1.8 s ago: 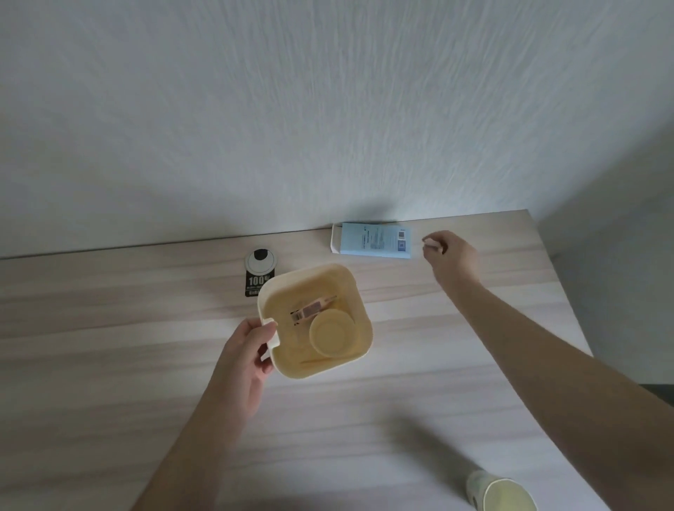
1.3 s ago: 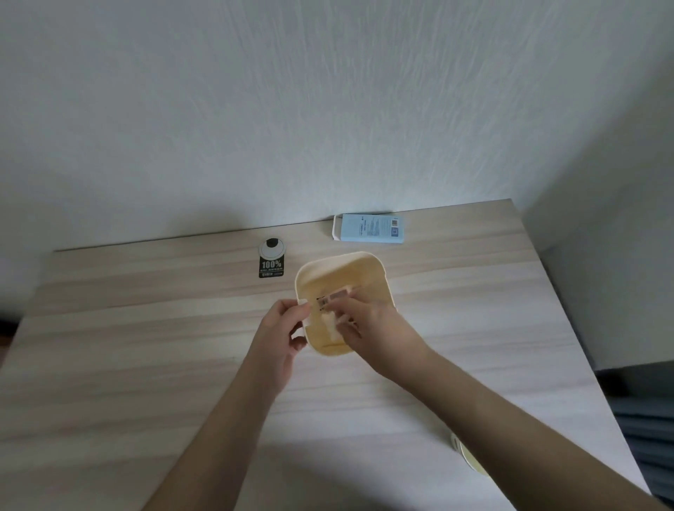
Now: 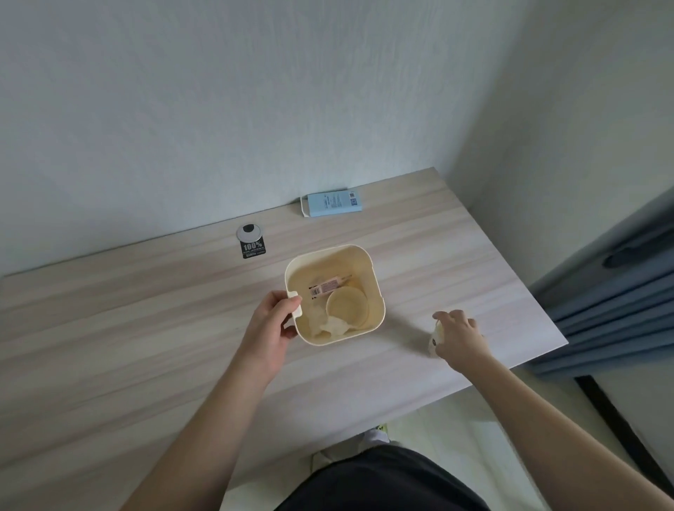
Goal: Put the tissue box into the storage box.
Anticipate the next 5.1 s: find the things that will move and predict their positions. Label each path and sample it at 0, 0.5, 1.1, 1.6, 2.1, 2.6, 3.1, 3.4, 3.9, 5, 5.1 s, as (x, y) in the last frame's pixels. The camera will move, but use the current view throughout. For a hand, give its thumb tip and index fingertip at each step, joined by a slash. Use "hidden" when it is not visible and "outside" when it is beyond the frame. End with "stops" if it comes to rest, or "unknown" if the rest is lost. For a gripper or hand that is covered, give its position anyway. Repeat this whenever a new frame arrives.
cream plastic storage box: (335, 295) (329, 294) (310, 305) (312, 310) (325, 310) (334, 262) (336, 233) (345, 221) (326, 228) (327, 252) (328, 256)
light blue tissue box: (332, 202) (332, 202) (332, 202) (332, 202) (332, 202) (332, 202) (332, 202) (332, 202) (326, 207) (361, 183) (371, 171)
white paper cup with dark logo: (440, 338) (413, 261) (312, 323) (315, 329) (321, 332) (336, 278) (342, 243) (348, 231) (330, 236) (336, 261) (335, 266)
small crumpled white paper: (335, 327) (323, 328) hidden hidden hidden (318, 291) (332, 256) (338, 242) (323, 249) (328, 276) (326, 281)
left hand: (299, 301)/(297, 299) (295, 296)/(289, 299) (285, 308)/(275, 313) (284, 313)/(276, 317) (298, 311)/(289, 316) (307, 262)/(298, 268) (309, 235)/(303, 240) (320, 224)/(312, 230) (301, 233)/(298, 240) (301, 260)/(293, 263) (301, 264)/(292, 267)
right hand: (440, 342)/(436, 315) (405, 273)/(423, 227) (315, 338)/(306, 299) (328, 323)/(314, 296) (344, 338)/(323, 299) (380, 231)/(353, 220) (373, 195)/(367, 190) (352, 205)/(349, 189) (335, 219)/(345, 191) (358, 187)/(360, 172) (369, 179)/(367, 164)

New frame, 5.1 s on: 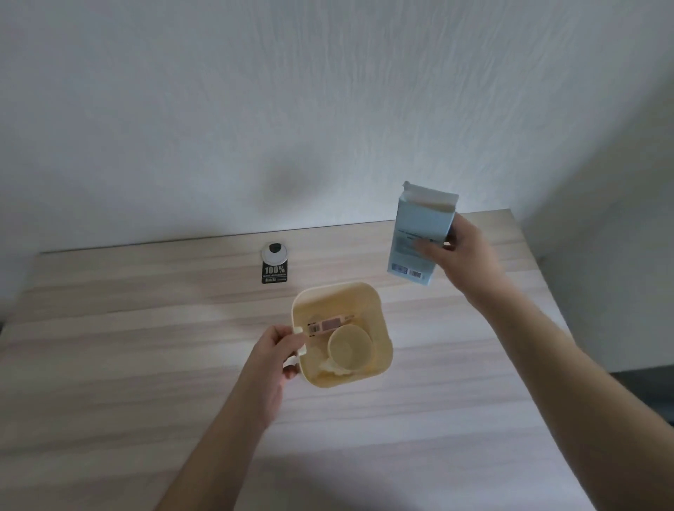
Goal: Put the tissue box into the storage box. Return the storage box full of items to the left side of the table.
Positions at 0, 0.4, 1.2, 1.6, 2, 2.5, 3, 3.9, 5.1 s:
cream plastic storage box: (342, 333) (320, 364) (270, 434) (261, 448) (276, 466) outside outside outside outside
light blue tissue box: (421, 235) (365, 317) (252, 431) (249, 438) (283, 442) (415, 509) outside outside outside
white paper cup with dark logo: (350, 347) (327, 382) (277, 459) (268, 474) (286, 498) outside outside outside hidden
small crumpled white paper: (333, 368) (307, 402) (250, 481) (241, 495) outside outside outside hidden hidden
left hand: (305, 340)/(296, 337) (280, 365)/(271, 366) (222, 437)/(219, 433) (212, 451)/(210, 447) (216, 466)/(225, 452) outside/(334, 485) outside outside unknown
right hand: (416, 244)/(419, 223) (367, 333)/(368, 304) (266, 443)/(265, 392) (292, 423)/(283, 404) (390, 469)/(362, 424) outside/(457, 481) outside outside outside

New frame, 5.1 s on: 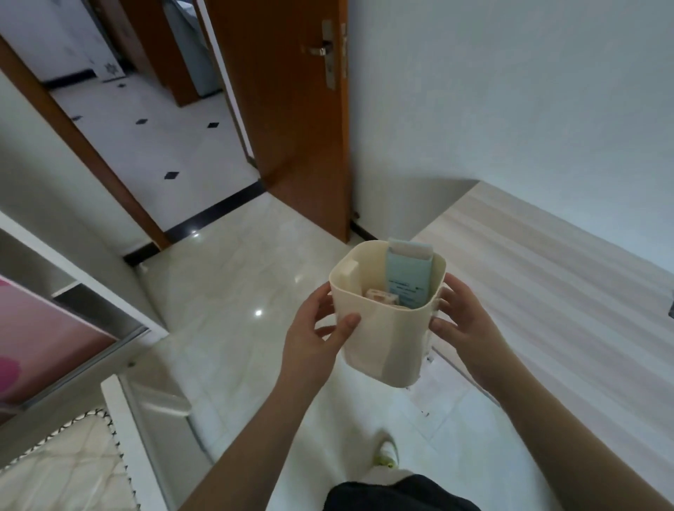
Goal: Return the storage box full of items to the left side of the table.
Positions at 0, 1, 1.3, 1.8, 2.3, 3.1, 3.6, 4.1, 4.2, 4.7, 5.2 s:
cream plastic storage box: (386, 312) (256, 190) (245, 165) (315, 130) (338, 107) (400, 111) (475, 140) (507, 164) (509, 165) (512, 190) (510, 202)
light blue tissue box: (409, 273) (263, 154) (251, 132) (329, 107) (356, 86) (423, 100) (501, 137) (528, 169) (528, 170) (529, 197) (526, 209)
white paper cup with dark logo: hidden hidden hidden (313, 127) (336, 103) (396, 103) (472, 132) (500, 157) (502, 157) (501, 182) (497, 195)
left hand: (357, 312)/(336, 281) (241, 196)/(218, 171) (228, 171)/(213, 147) (299, 125)/(293, 112) (323, 98)/(323, 91) (387, 104)/(396, 96) (462, 129)/(477, 120) (494, 147)/(516, 146) (497, 147)/(519, 149) (491, 176)/(513, 176) (497, 171)/(493, 183)
right hand: (421, 324)/(430, 276) (276, 192)/(289, 165) (259, 168)/(277, 142) (327, 134)/(345, 115) (346, 104)/(366, 96) (401, 106)/(425, 101) (484, 135)/(504, 143) (520, 171)/(533, 168) (524, 173)/(534, 165) (526, 197)/(533, 188) (518, 214)/(514, 228)

